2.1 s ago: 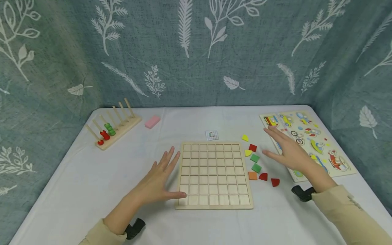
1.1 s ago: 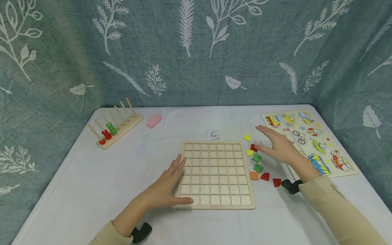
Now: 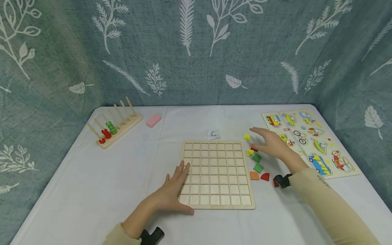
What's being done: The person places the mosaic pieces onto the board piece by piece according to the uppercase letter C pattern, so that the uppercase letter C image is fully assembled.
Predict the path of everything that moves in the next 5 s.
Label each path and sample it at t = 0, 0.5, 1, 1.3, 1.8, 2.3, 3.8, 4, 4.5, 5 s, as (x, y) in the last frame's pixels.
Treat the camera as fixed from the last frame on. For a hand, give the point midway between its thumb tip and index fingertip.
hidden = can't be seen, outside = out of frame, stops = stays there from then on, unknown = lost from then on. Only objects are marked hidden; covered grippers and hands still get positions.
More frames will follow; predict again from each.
yellow triangle tile: (249, 152) (249, 152) (249, 152) (249, 152) (249, 152) (250, 152) (241, 152) (238, 152) (232, 150) (227, 151)
right hand: (241, 137) (241, 138) (239, 145) (239, 150) (237, 152) (238, 152) (229, 151) (227, 152) (221, 151) (218, 151)

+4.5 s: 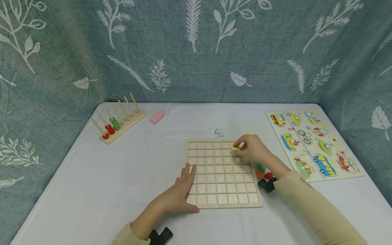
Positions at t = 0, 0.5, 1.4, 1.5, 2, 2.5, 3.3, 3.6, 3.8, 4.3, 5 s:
yellow triangle tile: (236, 148) (231, 149) (227, 150) (226, 150) (220, 149) (216, 150) (212, 150) stops
right hand: (225, 149) (221, 150) (217, 152) (216, 152) (211, 149) (206, 151) (203, 151) (202, 151) (202, 151) (202, 150) (211, 146)

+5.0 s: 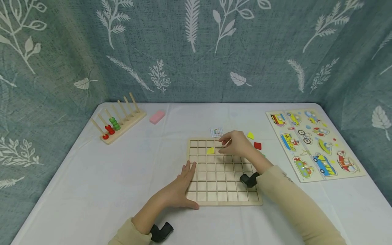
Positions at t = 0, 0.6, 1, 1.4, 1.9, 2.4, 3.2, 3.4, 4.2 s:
right hand: (211, 146) (225, 141) (234, 140) (241, 141) (246, 142) (248, 143) stops

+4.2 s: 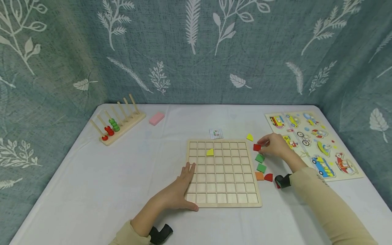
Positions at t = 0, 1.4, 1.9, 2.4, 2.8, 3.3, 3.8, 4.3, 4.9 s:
red square tile: (257, 147) (245, 146) (237, 145) (229, 147) (224, 148) (220, 149) stops
right hand: (249, 147) (237, 144) (230, 144) (223, 146) (217, 147) (213, 148) stops

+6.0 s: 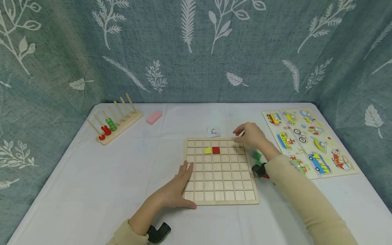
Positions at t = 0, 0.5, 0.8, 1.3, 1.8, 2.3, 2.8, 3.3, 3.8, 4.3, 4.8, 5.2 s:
yellow triangle tile: (247, 135) (247, 135) (247, 135) (247, 134) (247, 134) (246, 134) (238, 136) (231, 140) (226, 144) (224, 148) stops
right hand: (226, 136) (235, 132) (238, 133) (238, 134) (238, 134) (236, 134) (228, 136) (221, 140) (217, 144) (215, 148) stops

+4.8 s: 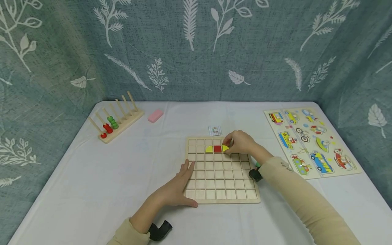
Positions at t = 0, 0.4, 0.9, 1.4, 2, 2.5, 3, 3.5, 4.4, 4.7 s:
right hand: (216, 148) (216, 149) (216, 147) (219, 146) (227, 146) (235, 150) (242, 151) (246, 152) (250, 154) (250, 154)

